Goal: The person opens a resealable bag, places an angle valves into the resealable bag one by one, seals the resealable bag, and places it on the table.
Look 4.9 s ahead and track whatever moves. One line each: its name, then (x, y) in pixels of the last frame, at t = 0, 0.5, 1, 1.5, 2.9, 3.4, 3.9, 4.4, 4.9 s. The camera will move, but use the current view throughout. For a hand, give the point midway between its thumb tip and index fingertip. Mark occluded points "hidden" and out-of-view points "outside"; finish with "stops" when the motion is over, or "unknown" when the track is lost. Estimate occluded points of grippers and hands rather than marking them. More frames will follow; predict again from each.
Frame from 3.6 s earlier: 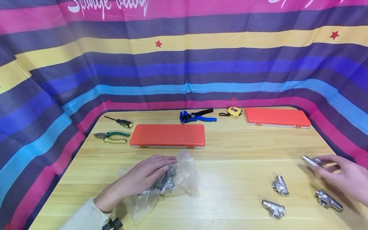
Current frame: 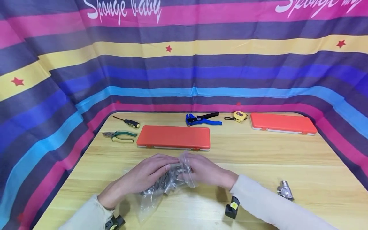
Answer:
silver angle valve: (285, 190) (285, 190) (285, 190) (280, 186) (197, 169) hidden hidden hidden hidden
silver angle valve: (279, 213) (279, 213) (279, 213) (279, 213) (279, 213) (279, 213) (279, 213) (279, 213) (276, 199)
right hand: (174, 173) (238, 172) (288, 201) (283, 191) (203, 172) (177, 170) (236, 180) (280, 208) (281, 206)

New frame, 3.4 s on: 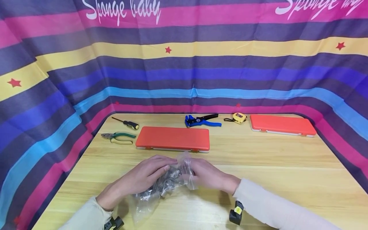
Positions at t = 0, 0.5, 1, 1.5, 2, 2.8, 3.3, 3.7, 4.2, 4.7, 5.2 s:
clear resealable plastic bag: (164, 185) (166, 184) (166, 184) (166, 184) (166, 184) (166, 184) (165, 183) (165, 183) (165, 184) (161, 189) (161, 192)
silver angle valve: (278, 216) (278, 216) (278, 216) (275, 201) (252, 182) (182, 172) hidden hidden hidden hidden hidden
left hand: (172, 166) (173, 165) (173, 165) (173, 164) (174, 165) (173, 166) (173, 165) (174, 166) (176, 165) (185, 161) (188, 169)
right hand: (176, 172) (235, 182) (280, 210) (281, 208) (257, 188) (180, 172) (194, 173) (195, 193) (195, 190) (188, 204) (191, 214)

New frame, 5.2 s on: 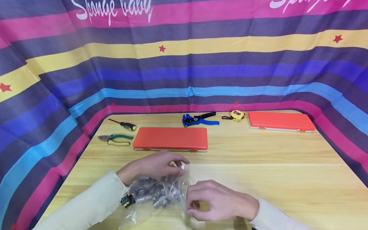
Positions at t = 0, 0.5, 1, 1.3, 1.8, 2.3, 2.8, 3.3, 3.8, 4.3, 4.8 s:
clear resealable plastic bag: (158, 194) (166, 184) (198, 175) (214, 164) (220, 159) (220, 162) (222, 162) (221, 163) (220, 166) (219, 169) (217, 174)
left hand: (185, 170) (172, 151) (179, 147) (187, 144) (194, 142) (193, 144) (192, 145) (197, 146) (201, 149) (205, 151) (212, 154)
right hand: (188, 216) (206, 193) (241, 162) (255, 140) (264, 138) (263, 146) (264, 148) (260, 147) (259, 153) (254, 155) (218, 154)

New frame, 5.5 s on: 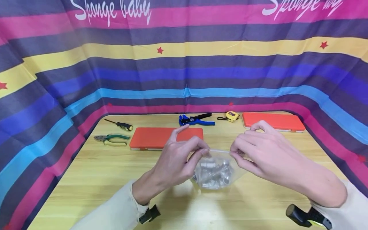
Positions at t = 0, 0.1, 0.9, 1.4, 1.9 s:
left hand: (207, 152) (206, 153) (200, 155) (199, 153) unknown
right hand: (235, 156) (243, 157) (252, 161) (254, 158) unknown

